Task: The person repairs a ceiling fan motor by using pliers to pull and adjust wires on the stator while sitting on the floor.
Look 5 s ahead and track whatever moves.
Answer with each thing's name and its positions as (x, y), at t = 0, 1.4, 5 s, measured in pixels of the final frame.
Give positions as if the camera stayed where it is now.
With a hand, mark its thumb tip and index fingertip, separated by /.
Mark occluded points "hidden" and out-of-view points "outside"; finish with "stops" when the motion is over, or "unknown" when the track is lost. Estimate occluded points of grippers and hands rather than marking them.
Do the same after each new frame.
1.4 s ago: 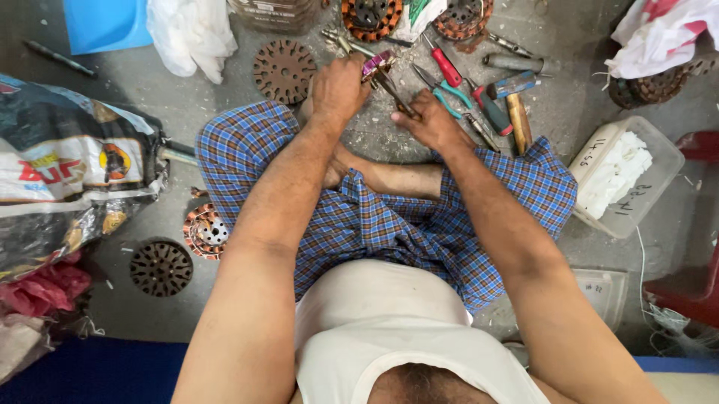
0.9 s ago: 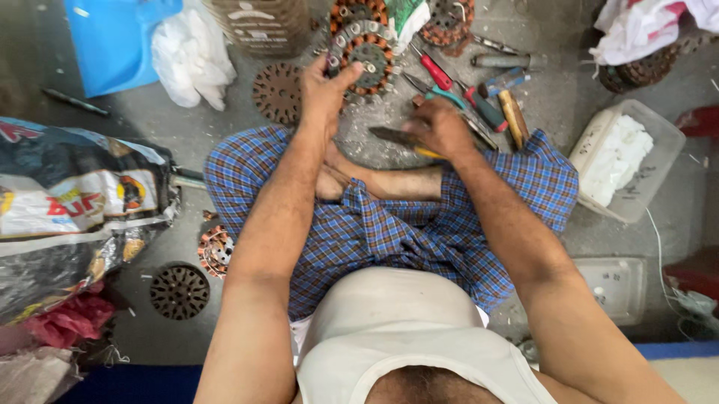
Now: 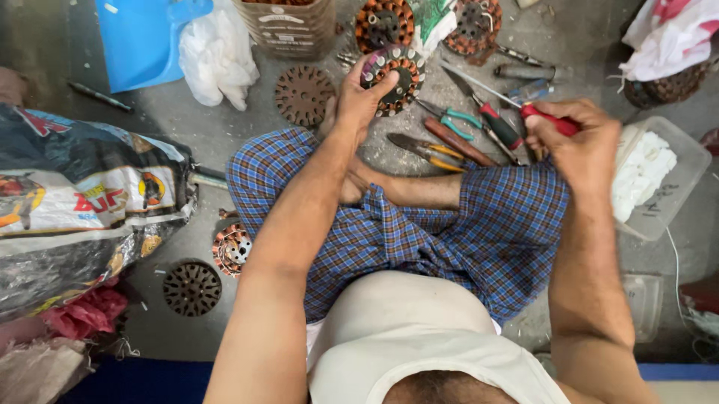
copper-wound stator with purple circuit board: (392, 80) (386, 105) (393, 106)
red-handled screwdriver: (528, 110) hidden (438, 47)
left hand: (397, 77)/(385, 53) (383, 78)/(378, 77) (389, 83)/(382, 83)

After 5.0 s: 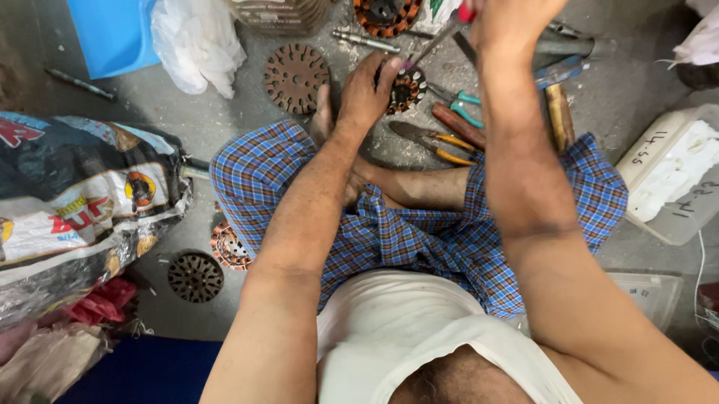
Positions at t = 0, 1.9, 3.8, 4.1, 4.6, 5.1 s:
red-handled screwdriver: (456, 20) (410, 28) hidden (497, 62) hidden hidden
right hand: (419, 14)/(434, 33) outside (415, 43)/(424, 63) outside/(565, 48) unknown

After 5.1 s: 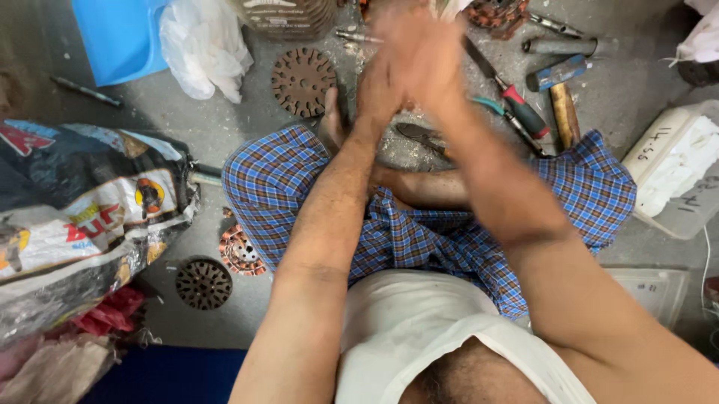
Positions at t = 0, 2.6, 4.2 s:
right hand: (392, 55)/(408, 72) (395, 19)/(419, 29) (397, 64)/(411, 71)

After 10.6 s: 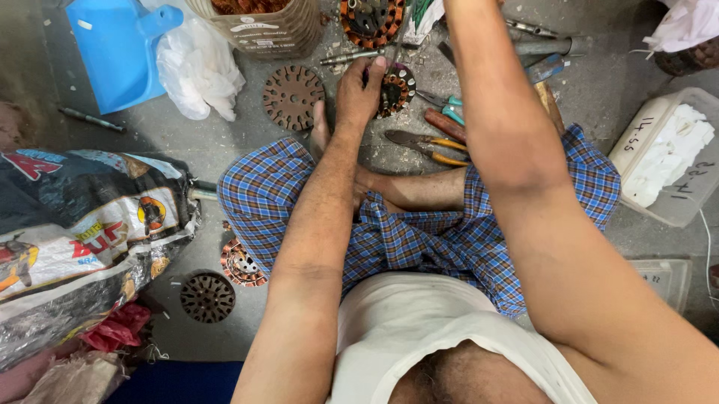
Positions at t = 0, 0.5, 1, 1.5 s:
red-handled screwdriver: hidden hidden (406, 39) (441, 84)

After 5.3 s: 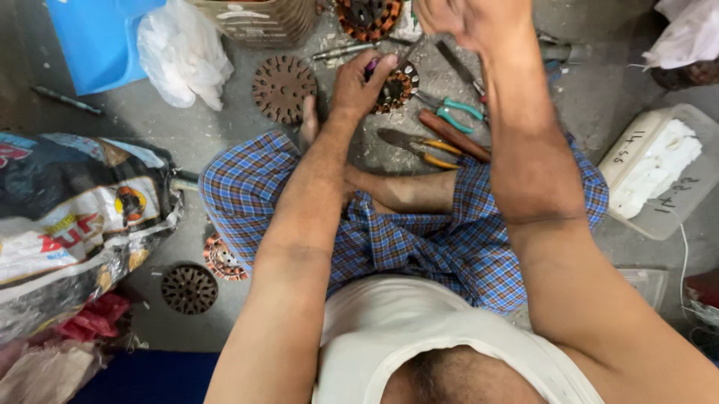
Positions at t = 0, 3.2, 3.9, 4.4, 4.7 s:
copper-wound stator with purple circuit board: (394, 85) (409, 86) (412, 85) stops
red-handled screwdriver: (413, 48) hidden (486, 39) hidden hidden
left hand: (394, 61)/(384, 67) (401, 61)/(398, 58) (402, 59)/(402, 63) (400, 55)/(394, 62) (381, 63)/(366, 70)
right hand: (371, 12)/(393, 21) (363, 153)/(382, 152) outside/(546, 23) unknown

